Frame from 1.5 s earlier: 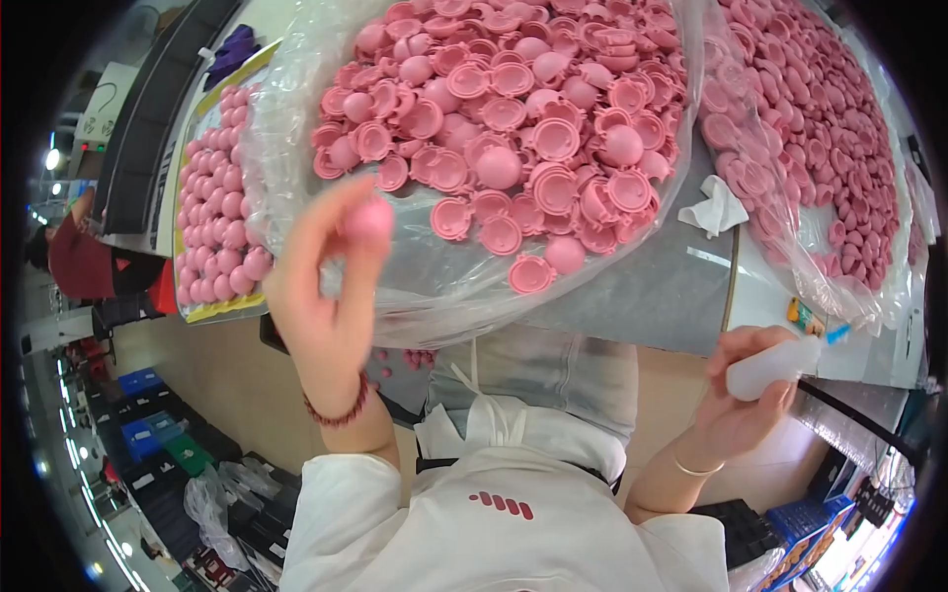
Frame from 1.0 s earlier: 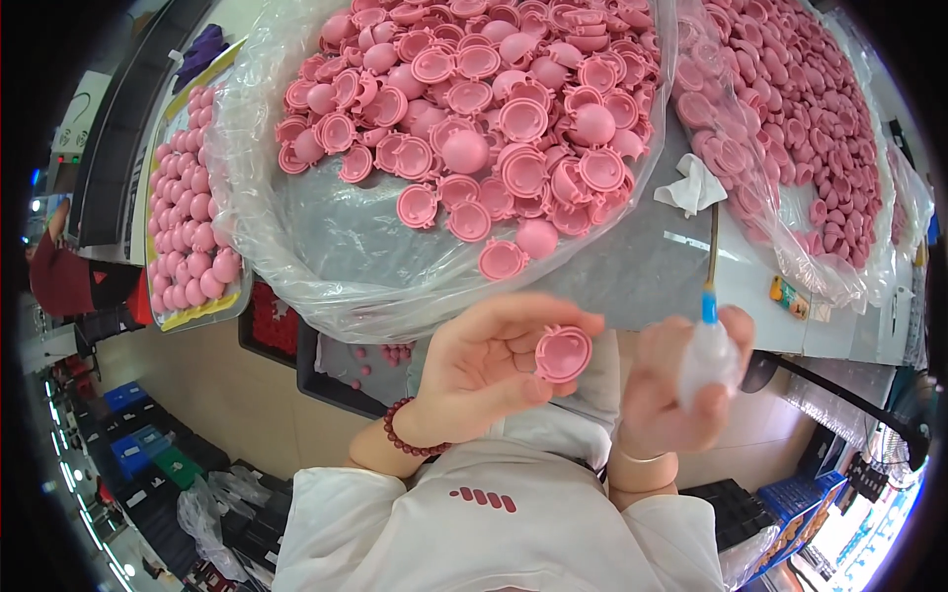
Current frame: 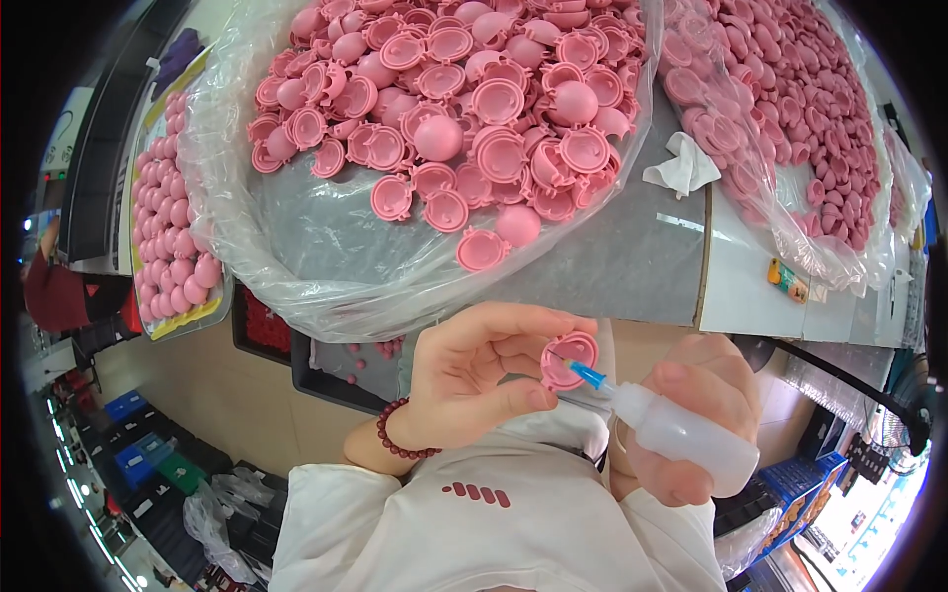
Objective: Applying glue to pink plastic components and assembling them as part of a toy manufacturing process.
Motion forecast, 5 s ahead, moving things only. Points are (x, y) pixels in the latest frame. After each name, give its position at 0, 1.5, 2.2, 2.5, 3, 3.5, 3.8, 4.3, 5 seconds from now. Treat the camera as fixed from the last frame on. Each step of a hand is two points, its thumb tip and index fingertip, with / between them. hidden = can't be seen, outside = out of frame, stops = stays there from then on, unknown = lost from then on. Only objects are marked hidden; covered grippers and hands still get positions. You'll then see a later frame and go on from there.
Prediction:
white glue bottle with blue nozzle: (683, 437) (703, 221) (703, 221) (703, 221) (703, 221) (703, 221) (703, 221) (710, 209) (737, 248)
pink plastic half shell: (569, 360) (529, 369) (552, 347) (564, 351) (590, 358) (600, 372) (589, 354) (569, 385) (509, 393)
pink plastic mating half shell: hidden hidden (820, 205) (741, 280) (711, 350) (615, 373) (597, 365) (573, 393) (511, 395)
left hand: (551, 416)/(555, 320) (487, 374)/(536, 295) (525, 395)/(548, 291) (514, 365)/(583, 308) (579, 411)/(583, 316) (597, 419)/(607, 341) (595, 415)/(603, 319) (566, 450)/(587, 359) (476, 440)/(529, 357)
right hand: (647, 530)/(661, 377) (823, 181)/(843, 151) (841, 197)/(840, 191) (765, 249)/(752, 243) (698, 364)/(721, 325) (594, 390)/(626, 361) (619, 413)/(668, 388) (697, 228)/(726, 202) (735, 248)/(748, 222)

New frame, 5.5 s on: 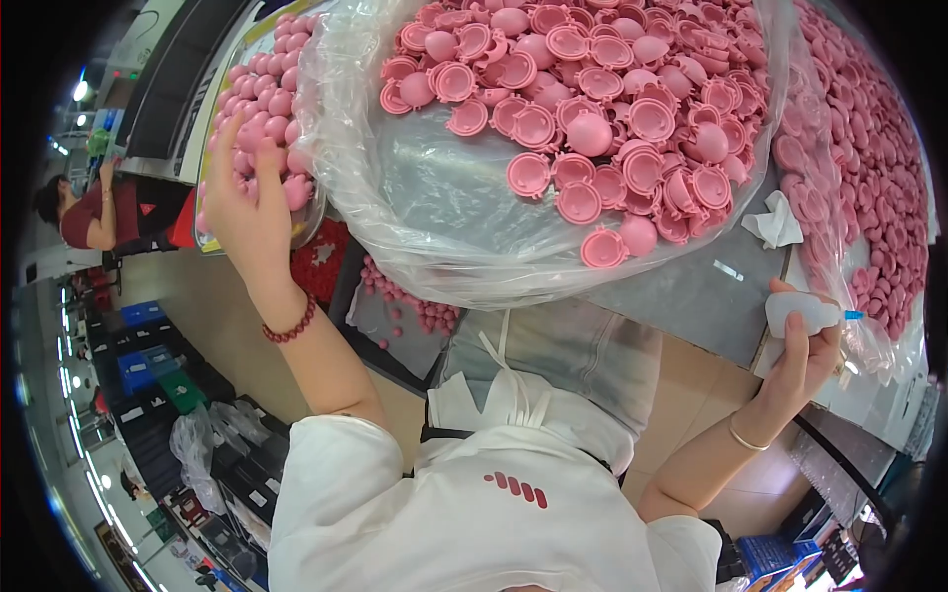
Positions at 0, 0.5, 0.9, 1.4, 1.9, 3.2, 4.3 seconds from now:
white glue bottle with blue nozzle: (804, 314) (826, 341) (735, 377) (798, 409) (747, 461) (759, 443) (789, 267)
pink plastic half shell: hidden (480, 131) (657, 337) (651, 362) (656, 368) (642, 363) (648, 393)
left hand: (271, 138)/(246, 117) (467, 155)/(480, 116) (634, 359)/(645, 317) (642, 403)/(665, 308) (634, 406)/(658, 338) (622, 404)/(639, 335) (615, 413)/(652, 347)
right hand: (795, 312)/(806, 295) (827, 351)/(827, 323) (717, 414)/(688, 361) (770, 482)/(808, 394) (703, 536)/(739, 415) (744, 515)/(760, 392) (864, 191)/(882, 165)

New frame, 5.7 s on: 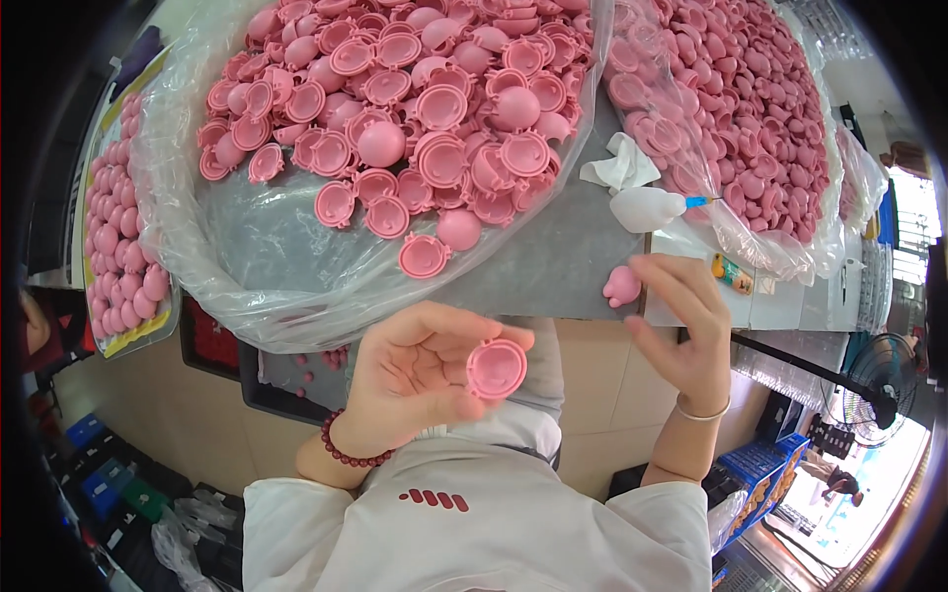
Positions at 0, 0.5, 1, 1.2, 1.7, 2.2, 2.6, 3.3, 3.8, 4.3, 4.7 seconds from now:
white glue bottle with blue nozzle: (649, 209) (649, 209) (649, 209) (649, 209) (649, 209) (679, 229) (676, 243) (674, 247) (690, 252) (601, 343) (648, 412)
pink plastic half shell: (496, 369) (532, 361) (546, 372) (547, 369) (532, 368) (499, 368) (475, 364) hidden hidden hidden hidden
pink plastic mating half shell: (622, 286) (549, 359) (561, 372) (561, 369) (538, 373) (502, 370) (475, 366) hidden hidden hidden hidden
pink plastic half shell: (336, 204) (336, 204) (336, 204) (336, 204) (336, 204) (336, 204) (336, 204) (336, 204) (336, 204) (433, 325) (504, 347)
left hand: (483, 414)/(481, 327) (522, 391)/(526, 327) (530, 405)/(541, 348) (538, 411)/(546, 344) (535, 411)/(538, 347) (480, 413)/(529, 318) (439, 393)/(505, 346) (136, 237)/(119, 200) (300, 220)/(286, 183) (434, 369)/(438, 305) (494, 394)/(494, 301)
right hand: (632, 307)/(652, 273) (550, 364)/(565, 333) (549, 377)/(582, 353) (541, 375)/(576, 356) (606, 381)/(662, 353) (653, 228)/(668, 212) (674, 240)/(668, 221) (672, 251)/(665, 228) (687, 253)/(679, 225) (594, 392)/(571, 311) (658, 484)/(665, 359)

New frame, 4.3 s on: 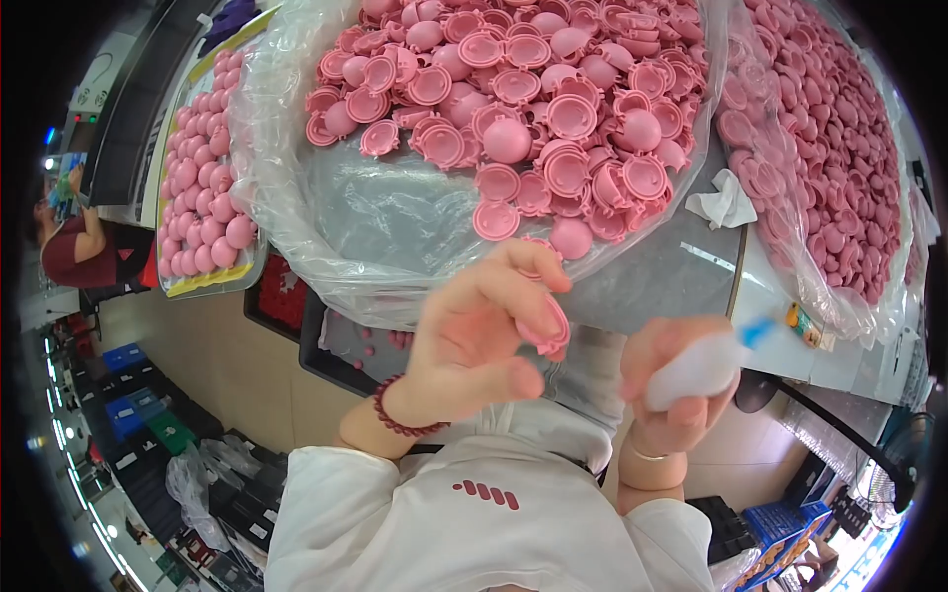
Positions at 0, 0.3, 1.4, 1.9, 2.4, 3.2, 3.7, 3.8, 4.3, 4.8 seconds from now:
white glue bottle with blue nozzle: (696, 370) (725, 440) (711, 455) (708, 451) (745, 257) stops
pink plastic half shell: (547, 326) (605, 359) (606, 367) (602, 367) (592, 373) (592, 373) (613, 379) (618, 368) (617, 362) (630, 378)
pink plastic mating half shell: hidden hidden hidden hidden hidden (864, 240) (765, 338) (761, 338) (762, 307) (645, 382)
left hand: (538, 368)/(553, 307) (586, 401)/(601, 312) (584, 418)/(598, 332) (579, 411)/(594, 333) (569, 388)/(584, 328) (564, 394)/(593, 318) (575, 393)/(626, 335) (592, 395)/(628, 327) (593, 398)/(609, 314) (613, 408)/(633, 345)
right hand: (680, 415)/(669, 335) (712, 512)/(745, 395) (702, 557)/(725, 404) (698, 552)/(719, 399) (742, 272)/(776, 248) (857, 218)/(870, 204) (748, 334)/(759, 340) (743, 341)/(757, 330) (760, 328)/(775, 295) (638, 386)/(659, 363)

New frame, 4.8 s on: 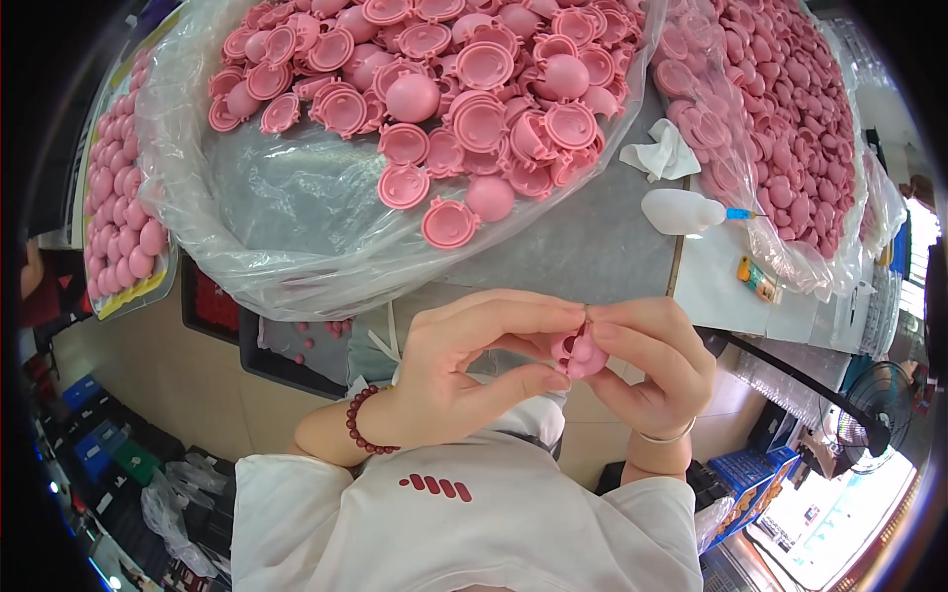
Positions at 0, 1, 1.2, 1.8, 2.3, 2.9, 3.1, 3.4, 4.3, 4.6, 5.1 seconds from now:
white glue bottle with blue nozzle: (684, 212) (683, 211) (730, 247) (723, 244) (722, 250) (738, 284) (637, 373) (692, 325) (760, 357) (716, 364) (665, 362)
pink plastic half shell: (569, 351) (547, 360) (513, 356) (464, 404) hidden hidden hidden hidden hidden hidden hidden
pink plastic mating half shell: (587, 352) (552, 367) (516, 358) (466, 405) hidden hidden hidden hidden hidden hidden hidden
pink plastic half shell: (403, 185) (403, 185) (403, 185) (403, 185) (403, 185) (379, 238) (522, 349) (559, 364) hidden hidden (572, 360)
left hand: (554, 384)/(568, 314) (559, 418)/(569, 343) (498, 432)/(530, 323) (471, 466)/(480, 371) (143, 185)/(127, 156) (417, 253)/(378, 250) (534, 374)/(539, 336) (512, 348)/(536, 314) (485, 329)/(507, 306) (513, 355)/(543, 356) (554, 432)/(573, 313)
right hand: (580, 357)/(601, 331) (666, 227)/(689, 202) (721, 240)/(723, 216) (714, 242)/(719, 220) (716, 248)/(716, 230) (736, 297)/(724, 254) (635, 425)/(609, 337) (700, 365)/(657, 274) (772, 378)/(762, 317) (741, 398)/(693, 323) (673, 411)/(638, 312)

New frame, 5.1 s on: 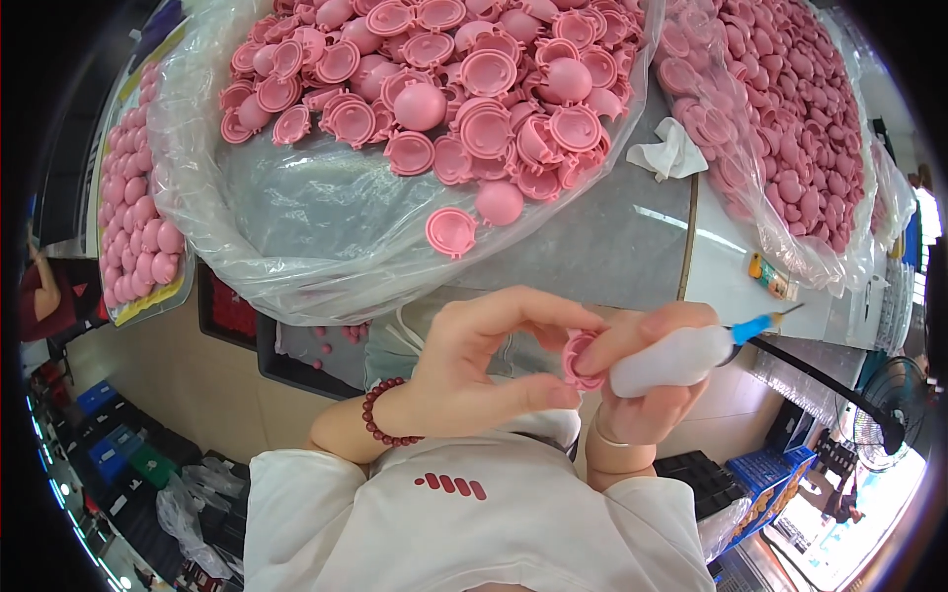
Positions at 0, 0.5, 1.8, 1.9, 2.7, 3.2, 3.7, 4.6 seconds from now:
white glue bottle with blue nozzle: (674, 360) (700, 441) (679, 419) (677, 420) (709, 212) stops
pink plastic half shell: (584, 360) (556, 335) (555, 346) (552, 345) (541, 365) (551, 376) (551, 357) (575, 364)
pink plastic mating half shell: hidden hidden hidden hidden hidden hidden (740, 253) (592, 364)
left hand: (567, 431)/(584, 314) (540, 385)/(549, 283) (543, 395)/(550, 311) (538, 385)/(546, 317) (514, 386)/(539, 308) (506, 410)/(547, 316) (518, 393)/(554, 305) (567, 395)/(574, 328)
right hand: (682, 408)/(648, 311) (678, 534)/(696, 378) (668, 529)/(677, 347) (673, 537)/(678, 355) (754, 235)/(791, 212) (792, 165)/(801, 144) (746, 254)/(751, 229) (578, 377)/(605, 333)

